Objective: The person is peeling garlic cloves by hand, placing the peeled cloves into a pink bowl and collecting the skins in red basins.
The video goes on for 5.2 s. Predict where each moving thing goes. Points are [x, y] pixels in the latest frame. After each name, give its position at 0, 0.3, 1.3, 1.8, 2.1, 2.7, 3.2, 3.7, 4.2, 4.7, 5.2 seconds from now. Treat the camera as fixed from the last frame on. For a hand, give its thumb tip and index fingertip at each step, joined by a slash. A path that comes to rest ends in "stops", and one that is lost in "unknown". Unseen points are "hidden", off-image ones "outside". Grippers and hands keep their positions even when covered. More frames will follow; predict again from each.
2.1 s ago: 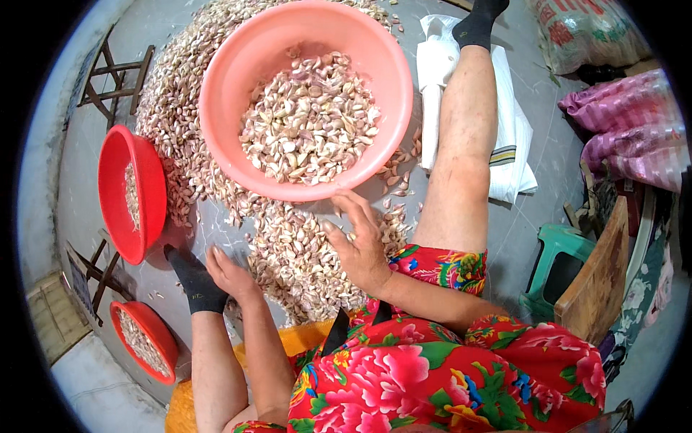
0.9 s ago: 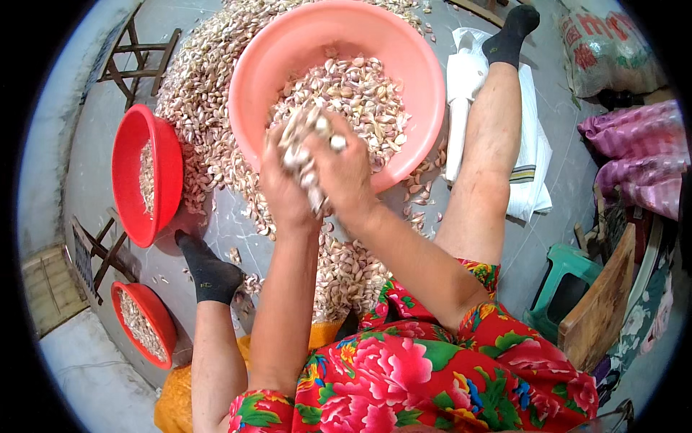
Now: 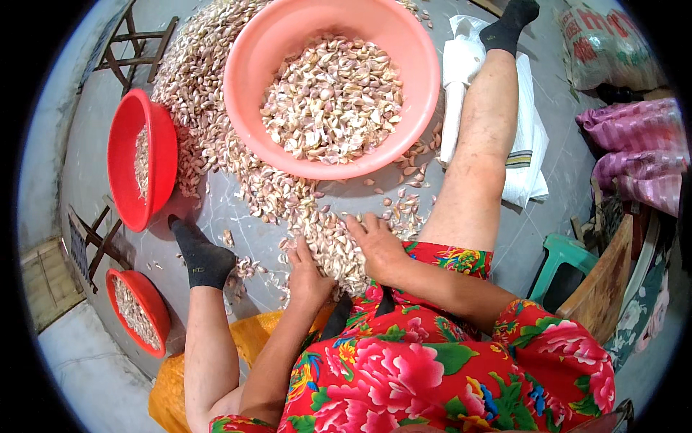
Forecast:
handful of garlic cloves: [336, 251] [324, 231] hidden hidden hidden hidden hidden hidden hidden hidden hidden
handful of garlic cloves: hidden hidden [278, 198] [290, 197] [289, 200] [306, 85] hidden hidden hidden hidden hidden
left hand: [330, 279]/[297, 237] [332, 249]/[311, 207] [224, 180]/[210, 170] [266, 168]/[265, 157] [270, 196]/[280, 183] [223, 123]/[240, 111] [325, 320]/[324, 317] [326, 290]/[327, 289] [254, 228]/[247, 219] [262, 230]/[252, 219] [249, 200]/[238, 185]
right hand: [369, 258]/[349, 218] [332, 252]/[320, 207] [330, 223]/[343, 177] [297, 201]/[309, 171] [280, 198]/[281, 180] [306, 88]/[322, 65] [418, 245]/[416, 244] [357, 266]/[344, 268] [331, 200]/[331, 187] [319, 69]/[311, 66] [334, 76]/[335, 71]

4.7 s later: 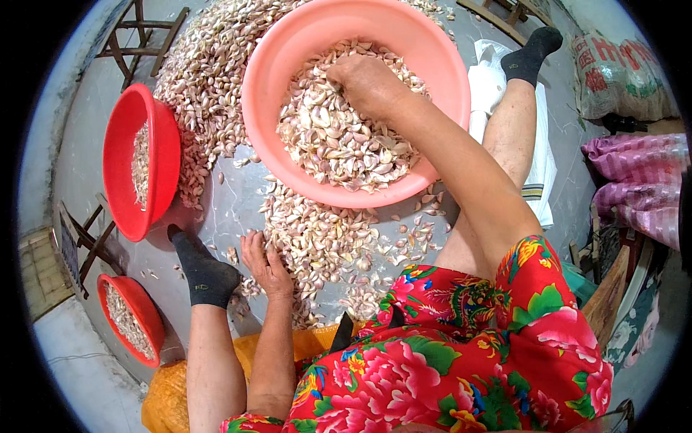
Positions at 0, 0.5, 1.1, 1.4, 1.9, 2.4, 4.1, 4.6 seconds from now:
garlic clove: hidden [367, 95] [347, 190] [350, 195] [357, 214] [360, 217] hidden hidden
left hand: [270, 247]/[259, 234] [262, 219]/[251, 202] [347, 200]/[345, 188] [345, 206]/[346, 194] [355, 223]/[359, 216] [354, 217]/[361, 217] [233, 229]/[224, 217] [286, 239]/[277, 219]
right hand: [346, 83]/[338, 79] [365, 95]/[367, 89] [359, 195]/[356, 180] [363, 205]/[353, 192] [367, 222]/[363, 212] [365, 225]/[365, 211] [357, 240]/[363, 212] [309, 237]/[321, 201]

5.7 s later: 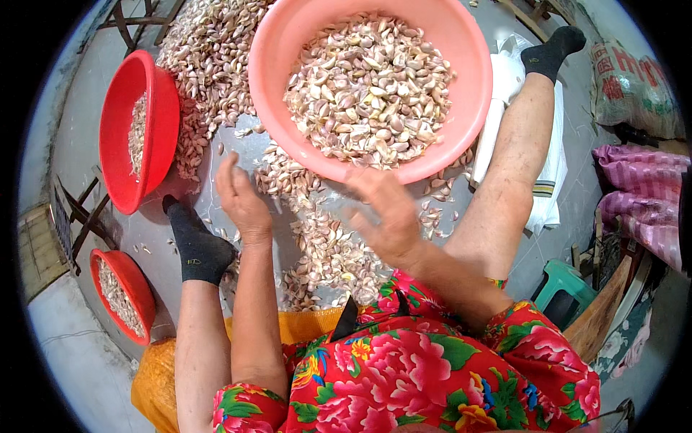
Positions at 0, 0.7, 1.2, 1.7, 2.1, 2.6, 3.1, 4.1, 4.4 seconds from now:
handful of garlic cloves: [290, 181] [294, 179] [302, 141] hidden hidden hidden hidden hidden hidden
left hand: [239, 168]/[236, 153] [277, 178]/[288, 163] [255, 128]/[281, 96] [298, 310]/[296, 309] [317, 320]/[313, 316] [345, 314]/[342, 311] [337, 315]/[336, 312] [268, 204]/[266, 198] [274, 216]/[264, 202]
right hand: [348, 207]/[354, 169] [290, 177]/[294, 159] [284, 140]/[292, 103] [434, 241]/[429, 238] [405, 273]/[400, 272] [389, 303]/[382, 303] [385, 306]/[377, 307] [404, 192]/[407, 184] [378, 178]/[381, 174]

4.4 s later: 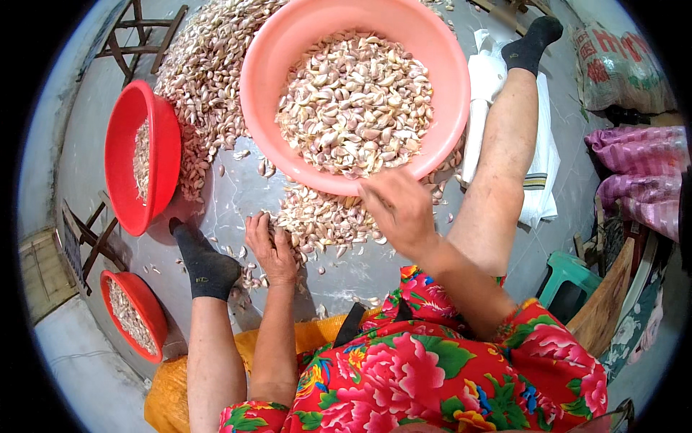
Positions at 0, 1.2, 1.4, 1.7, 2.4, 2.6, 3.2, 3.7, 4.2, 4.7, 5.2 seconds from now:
garlic clove: hidden [348, 169] [348, 180] [343, 183] [344, 180] [337, 175] hidden hidden hidden hidden hidden
handful of garlic cloves: hidden hidden hidden hidden hidden hidden [330, 219] [330, 219] [318, 215] [302, 204] hidden
left hand: [277, 230]/[267, 216] [338, 184]/[339, 165] [341, 188]/[337, 175] [339, 192]/[336, 181] [341, 184]/[345, 181] [332, 174]/[338, 178] [251, 195]/[253, 181] [271, 239]/[254, 225] [293, 221]/[302, 204] [260, 201]/[280, 169] [232, 199]/[224, 182]
right hand: [371, 186]/[373, 182] [361, 162]/[350, 170] [357, 177]/[347, 175] [352, 185]/[343, 179] [356, 184]/[357, 175] [347, 187]/[348, 182] [393, 195]/[395, 176] [375, 192]/[386, 174] [311, 220]/[313, 201] [292, 201]/[287, 175] [341, 271]/[337, 234]

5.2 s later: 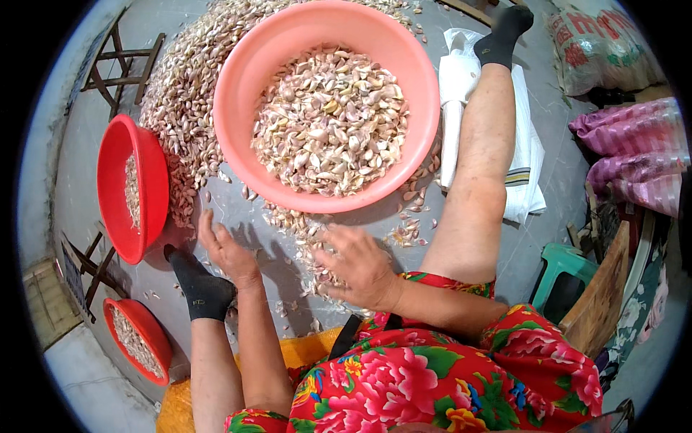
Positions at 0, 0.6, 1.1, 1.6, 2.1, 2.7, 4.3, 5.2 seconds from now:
handful of garlic cloves: [297, 227] [291, 221] [307, 222] [264, 267] hidden hidden hidden hidden
left hand: [219, 225]/[210, 210] [245, 194]/[225, 183] [289, 210]/[297, 196] [242, 241]/[256, 217] [266, 220]/[276, 217] [320, 285]/[319, 287] [306, 214]/[307, 197] [228, 144]/[242, 112]
right hand: [327, 286]/[319, 251] [322, 256]/[314, 230] [303, 221]/[308, 196] [265, 249]/[264, 230] [343, 251]/[342, 236] [326, 274]/[319, 267] [311, 216]/[311, 195] [322, 120]/[324, 70]

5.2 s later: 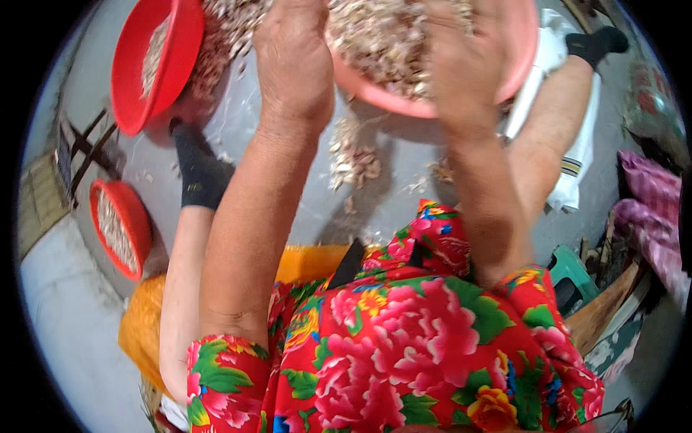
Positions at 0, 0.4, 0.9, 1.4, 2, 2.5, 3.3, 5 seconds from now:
handful of garlic cloves: [354, 160] [354, 160] [354, 160] [354, 160] [335, 160] [344, 125] hidden hidden
garlic clove: hidden hidden hidden hidden hidden hidden [413, 60] [390, 71]
left hand: outside [253, 202]/[249, 182] [284, 192]/[277, 176] [329, 199]/[318, 141] [339, 165]/[335, 141] [336, 141]/[341, 110] [332, 110]/[326, 90] [388, 73]/[391, 66]
right hand: [426, 6]/outside [483, 156]/[479, 131] [424, 169]/[424, 149] [392, 180]/[380, 134] [341, 165]/[337, 149] [355, 140]/[354, 115] [422, 65]/[424, 64] [398, 80]/[400, 79]

